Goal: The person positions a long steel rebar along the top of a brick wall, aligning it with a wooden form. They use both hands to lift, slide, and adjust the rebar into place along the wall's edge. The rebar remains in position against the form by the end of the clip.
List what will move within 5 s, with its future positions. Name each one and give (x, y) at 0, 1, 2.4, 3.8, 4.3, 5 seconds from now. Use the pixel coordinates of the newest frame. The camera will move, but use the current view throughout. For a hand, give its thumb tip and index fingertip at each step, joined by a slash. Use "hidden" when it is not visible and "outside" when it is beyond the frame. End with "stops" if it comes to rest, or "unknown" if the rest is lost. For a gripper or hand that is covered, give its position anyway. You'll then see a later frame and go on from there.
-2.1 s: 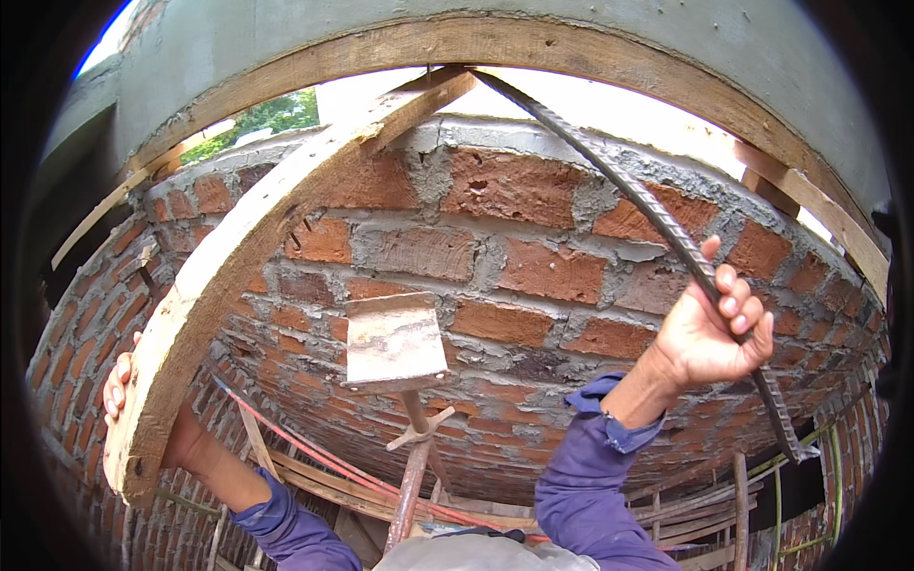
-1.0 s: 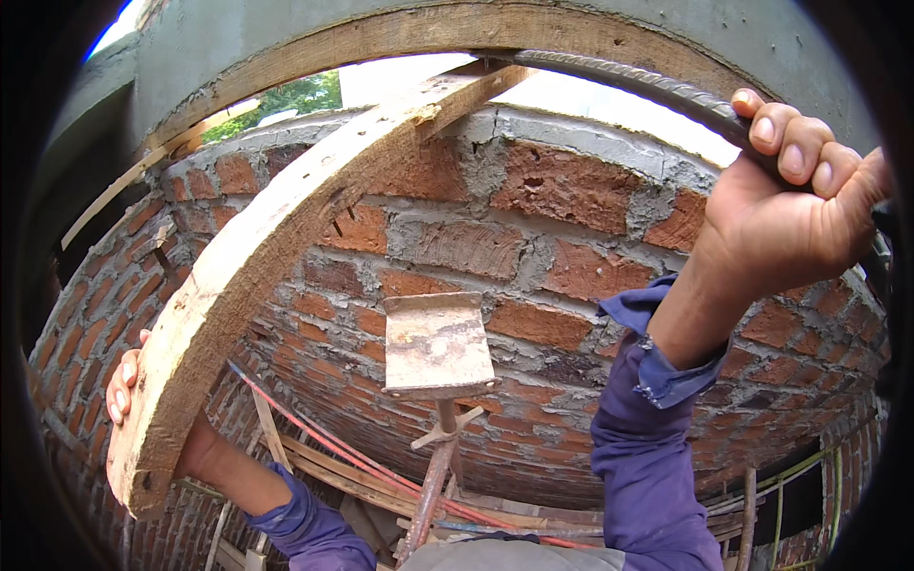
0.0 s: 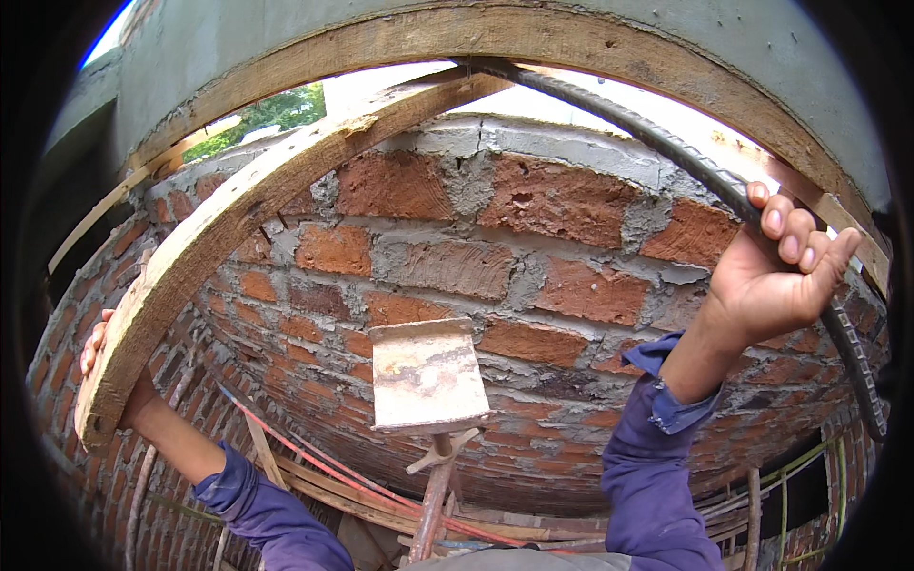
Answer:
ribbed steel rebar pry bar: (700, 167) (729, 200) (715, 325) (819, 188) (734, 288) (764, 251)
long wooden plank with nails: (226, 218) (278, 190) stops
left hand: (80, 368)/(88, 370) (209, 449)/(206, 381) (649, 157)/(648, 174) (754, 112)/(769, 150) (746, 284)/(733, 284) (734, 222)/(714, 208)
right hand: (873, 221)/(828, 259) (814, 236)/(784, 245) (784, 534)/(749, 535) unknown

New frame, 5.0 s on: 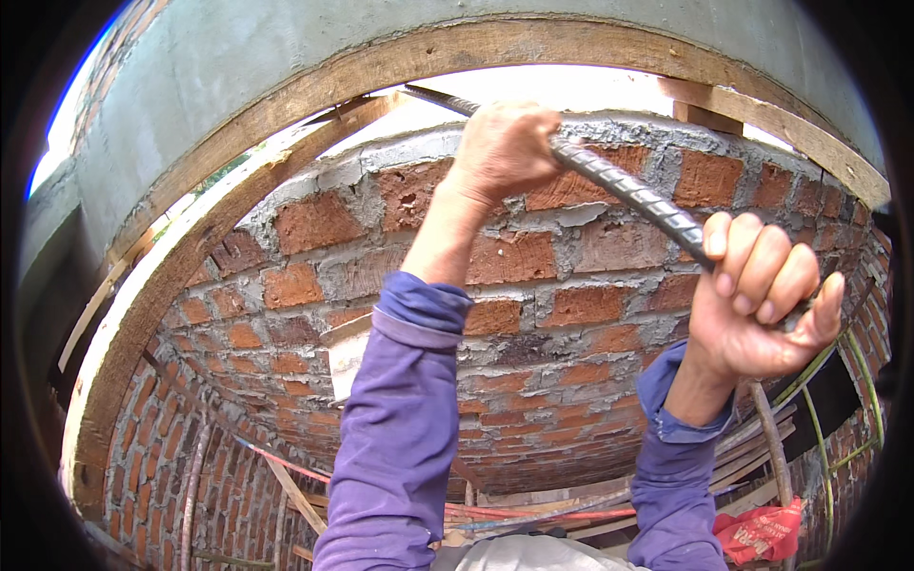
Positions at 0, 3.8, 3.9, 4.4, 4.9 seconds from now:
ribbed steel rebar pry bar: (586, 161) (605, 147) (580, 174) (610, 127) (555, 194)
long wooden plank with nails: (179, 254) (212, 253) (199, 262) (199, 270) (208, 236)
left hand: (585, 149)/(557, 145) (157, 396)/(130, 336) (149, 387)/(122, 324) (153, 390)/(130, 338) (151, 334)/(138, 303)
right hand: (842, 282)/(776, 320) (812, 241)/(790, 270) (799, 266)/(768, 300) (843, 209)/(816, 247) (787, 419)/(748, 420)

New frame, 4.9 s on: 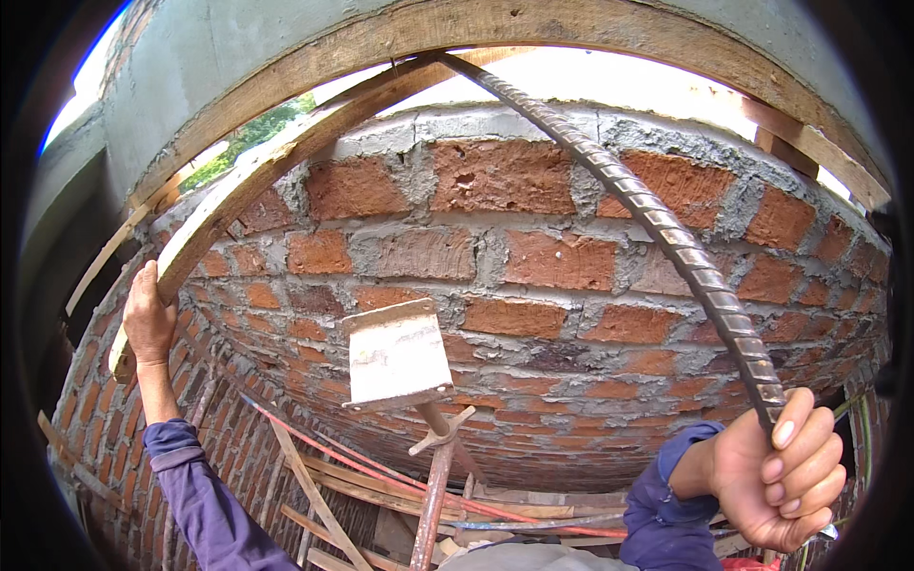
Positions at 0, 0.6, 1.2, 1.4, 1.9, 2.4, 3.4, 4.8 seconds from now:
ribbed steel rebar pry bar: (650, 211) (648, 169) (720, 228) (722, 227) (724, 218) (705, 182) (675, 189) (724, 163)
long wooden plank with nails: (231, 190) (231, 188) (237, 192) (241, 192) (230, 201) (229, 205) (223, 218) (207, 230)
left hand: (159, 291)/(147, 258) (171, 284)/(158, 256) (170, 308)/(155, 284) (172, 312)/(156, 287) (170, 316)/(150, 287) (170, 316)/(150, 290) (177, 325)/(153, 300) (564, 20)/(574, 38)
right hand: (816, 522)/(782, 509) (836, 378)/(784, 369) unknown

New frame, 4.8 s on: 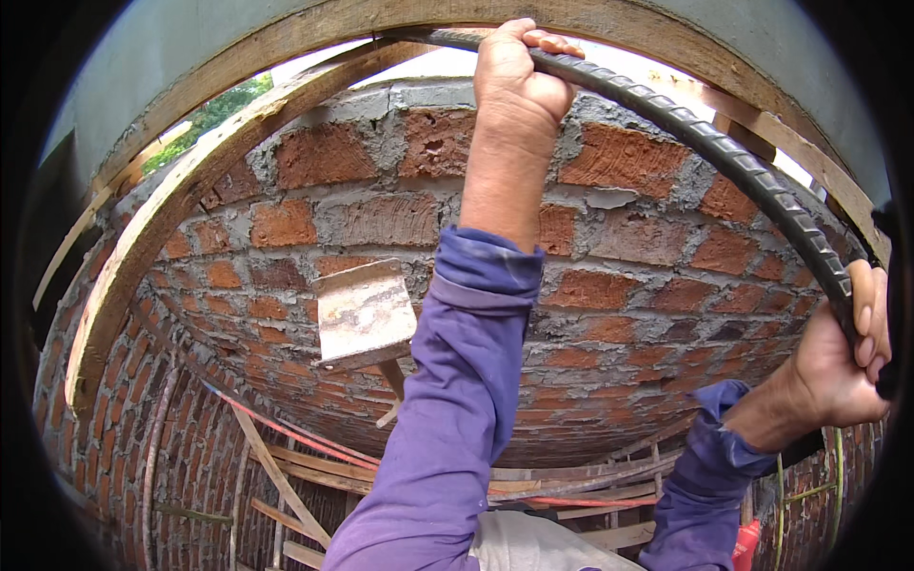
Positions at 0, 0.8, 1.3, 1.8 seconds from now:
ribbed steel rebar pry bar: (678, 123) (588, 211) (682, 145) (663, 176)
left hand: (542, 4)/(551, 19) (533, 125)/(546, 146) (594, 49)/(594, 77) (569, 74)/(603, 105)

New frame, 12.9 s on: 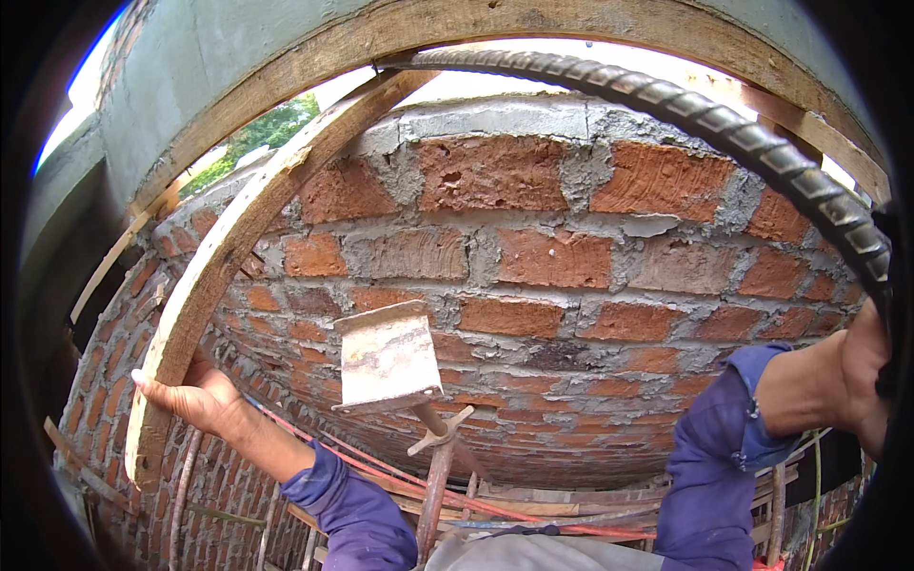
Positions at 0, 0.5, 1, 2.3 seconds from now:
ribbed steel rebar pry bar: hidden (690, 134) (693, 126) (642, 83)
long wooden plank with nails: (240, 221) (235, 239) (243, 221) (236, 193)
left hand: (131, 376)/(144, 350) (142, 404)/(139, 377) (133, 455)/(131, 415) (118, 328)/(129, 324)

